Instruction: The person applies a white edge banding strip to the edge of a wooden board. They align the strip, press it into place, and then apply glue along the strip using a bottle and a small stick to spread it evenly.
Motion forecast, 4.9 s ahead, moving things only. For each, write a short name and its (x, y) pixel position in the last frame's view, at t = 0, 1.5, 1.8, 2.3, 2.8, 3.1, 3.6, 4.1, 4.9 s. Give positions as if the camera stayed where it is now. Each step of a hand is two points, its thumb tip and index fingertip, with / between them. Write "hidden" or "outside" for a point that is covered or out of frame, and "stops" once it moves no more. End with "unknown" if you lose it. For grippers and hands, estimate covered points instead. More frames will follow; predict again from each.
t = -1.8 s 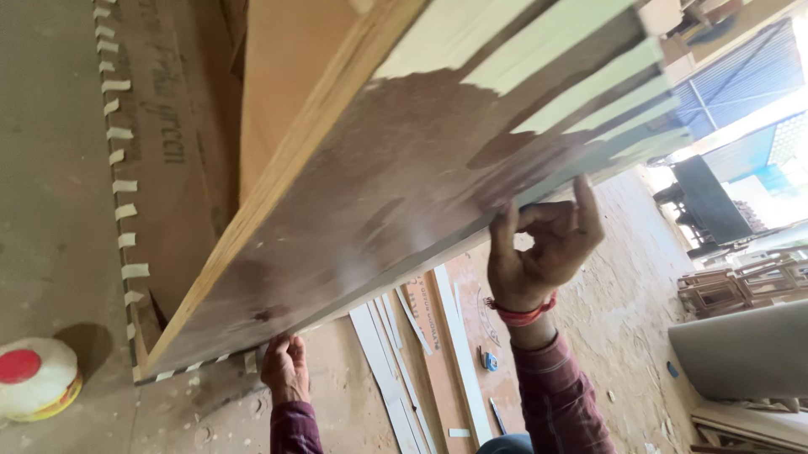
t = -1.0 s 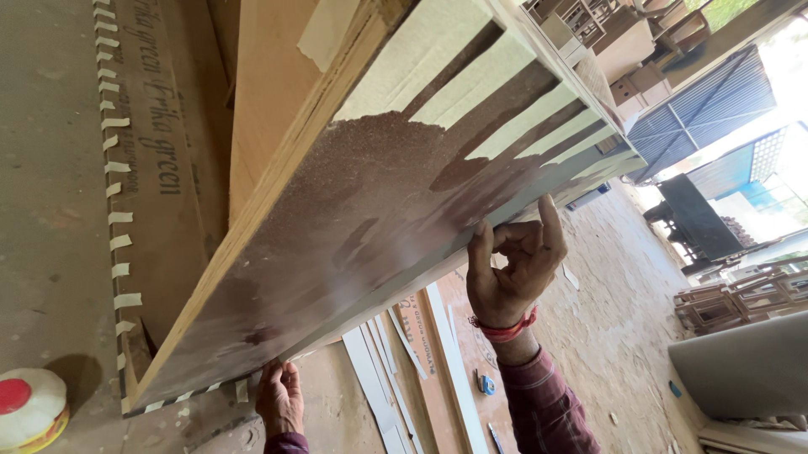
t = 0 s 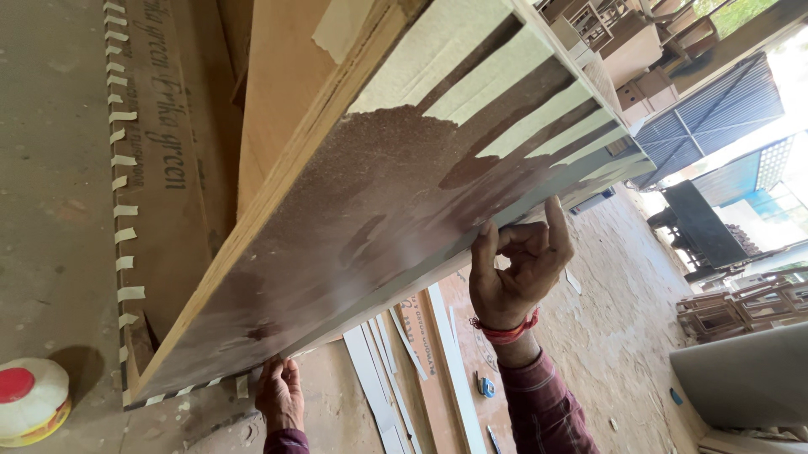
left hand: (274, 337)/(268, 327) (268, 334)/(256, 336) (261, 335)/(246, 340) (265, 335)/(245, 342) (252, 337)/(242, 332) (272, 332)/(262, 344) (278, 339)/(267, 335) (246, 343)/(238, 357) (333, 323)/(325, 310)

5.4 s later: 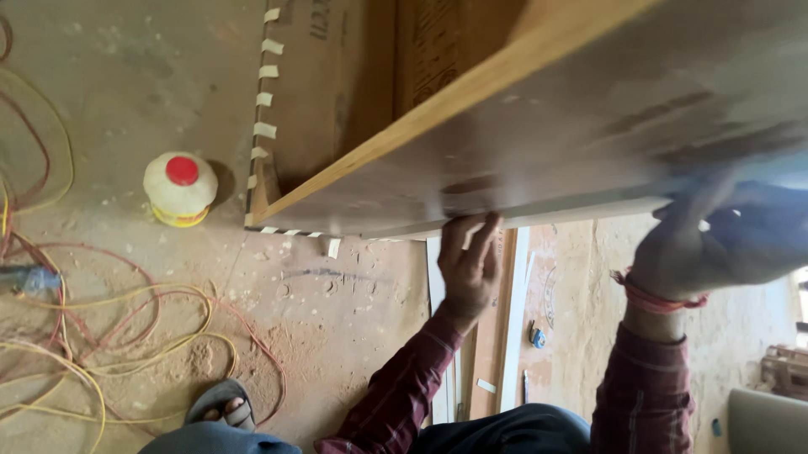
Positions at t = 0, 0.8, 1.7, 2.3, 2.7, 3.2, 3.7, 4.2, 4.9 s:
white edge banding strip: (593, 202) (582, 208) (583, 208) (583, 209) (579, 208) (582, 211) (579, 213) (578, 210) (583, 172)
left hand: (493, 228)/(499, 208) (462, 227)/(453, 224) (513, 227)/(510, 210) (535, 225)/(534, 203) (495, 234)/(506, 209) (425, 235)/(415, 232) (408, 231)/(380, 228) (403, 228)/(371, 224) (407, 232)/(390, 222)
right hand: (731, 167)/(714, 183) (752, 176)/(758, 181) (740, 181)/(745, 182) (749, 178)/(775, 173) (740, 189)/(729, 186) (738, 183)/(714, 185) (748, 193)/(701, 197) (736, 183)/(760, 189) (682, 163)/outside

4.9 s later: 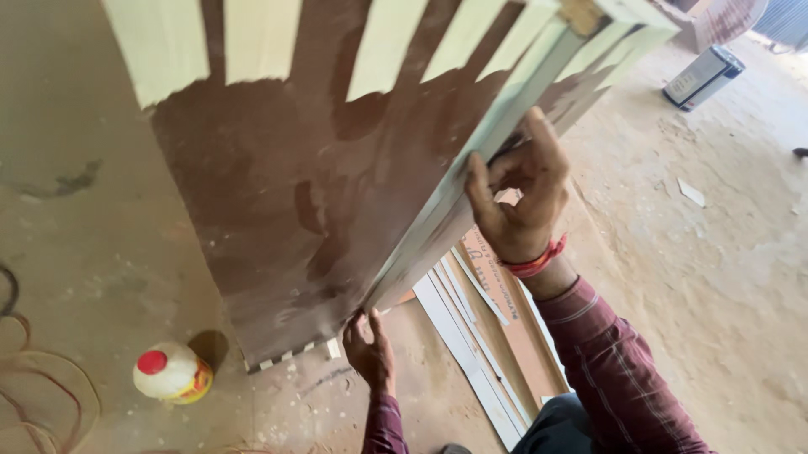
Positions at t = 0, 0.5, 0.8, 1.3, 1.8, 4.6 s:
white edge banding strip: (452, 189) (444, 186) (443, 187) (420, 166) (425, 171) hidden
left hand: (374, 305)/(360, 303) (409, 273)/(399, 265) (407, 265)/(401, 258) (406, 266)/(401, 259) (408, 265)/(403, 260) (411, 294)/(387, 271)
right hand: (474, 158)/(539, 112) (466, 159)/(531, 110) (464, 162)/(532, 109) (515, 147)/(587, 107) (517, 151)/(541, 135) unknown

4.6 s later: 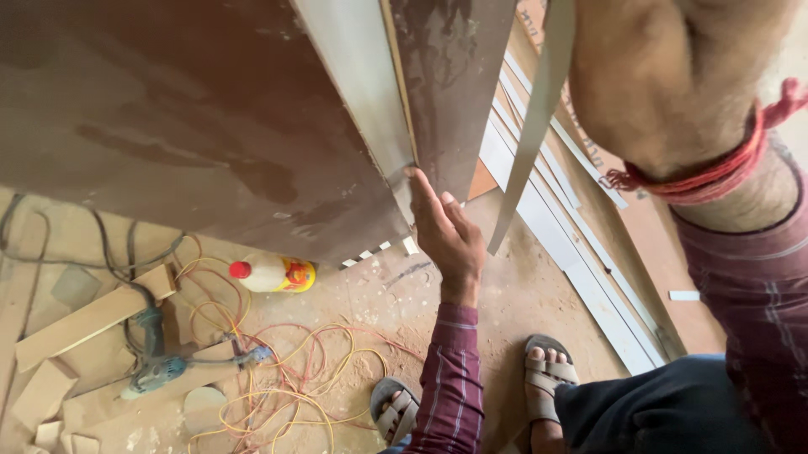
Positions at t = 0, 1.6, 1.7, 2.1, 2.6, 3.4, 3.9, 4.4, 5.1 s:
white edge banding strip: hidden (562, 111) (598, 107) (615, 69) (636, 18) outside (527, 58) (616, 118) (568, 114)
left hand: (446, 194)/(414, 172) (418, 254)/(408, 231) (417, 262)/(411, 238) (410, 247)/(404, 234) (455, 226)/(436, 192) (291, 254)/(290, 212) (229, 372)/(225, 309) outside unknown

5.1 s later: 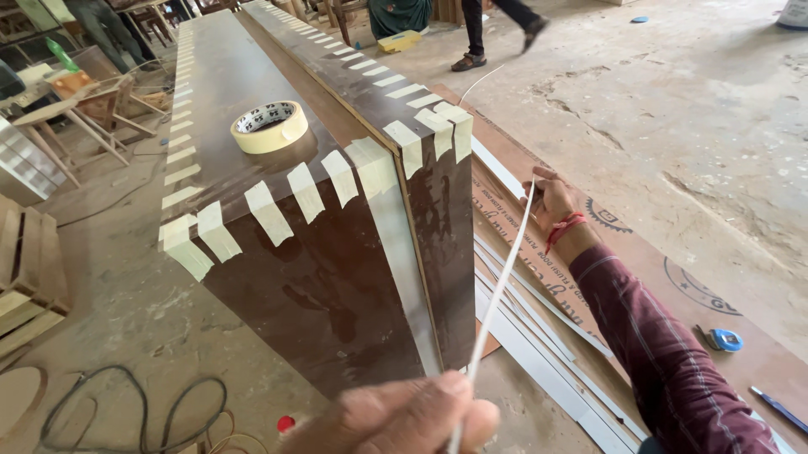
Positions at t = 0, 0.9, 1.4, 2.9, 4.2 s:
white edge banding strip: (508, 271) (370, 280) (377, 279) (373, 285) (369, 292)
left hand: outside/(503, 393) (368, 205)/(349, 166) (371, 188)/(362, 157) (357, 196)/(348, 158) (362, 204)/(333, 167)
right hand: (539, 173)/(531, 163) (438, 358)/(442, 347) (430, 361)/(433, 351) (427, 368)/(429, 357) (425, 370)/(428, 362)

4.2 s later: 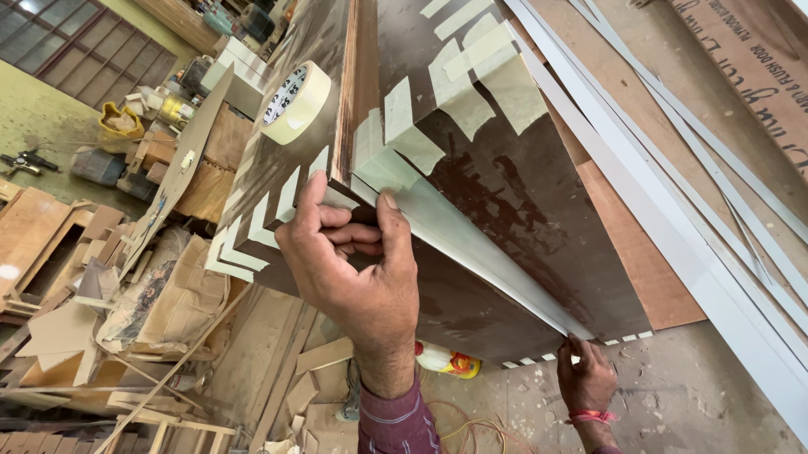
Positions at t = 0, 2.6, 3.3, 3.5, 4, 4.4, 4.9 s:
white edge banding strip: (461, 265) (407, 294) (456, 273) (458, 271) (457, 264) (506, 288) (517, 279)

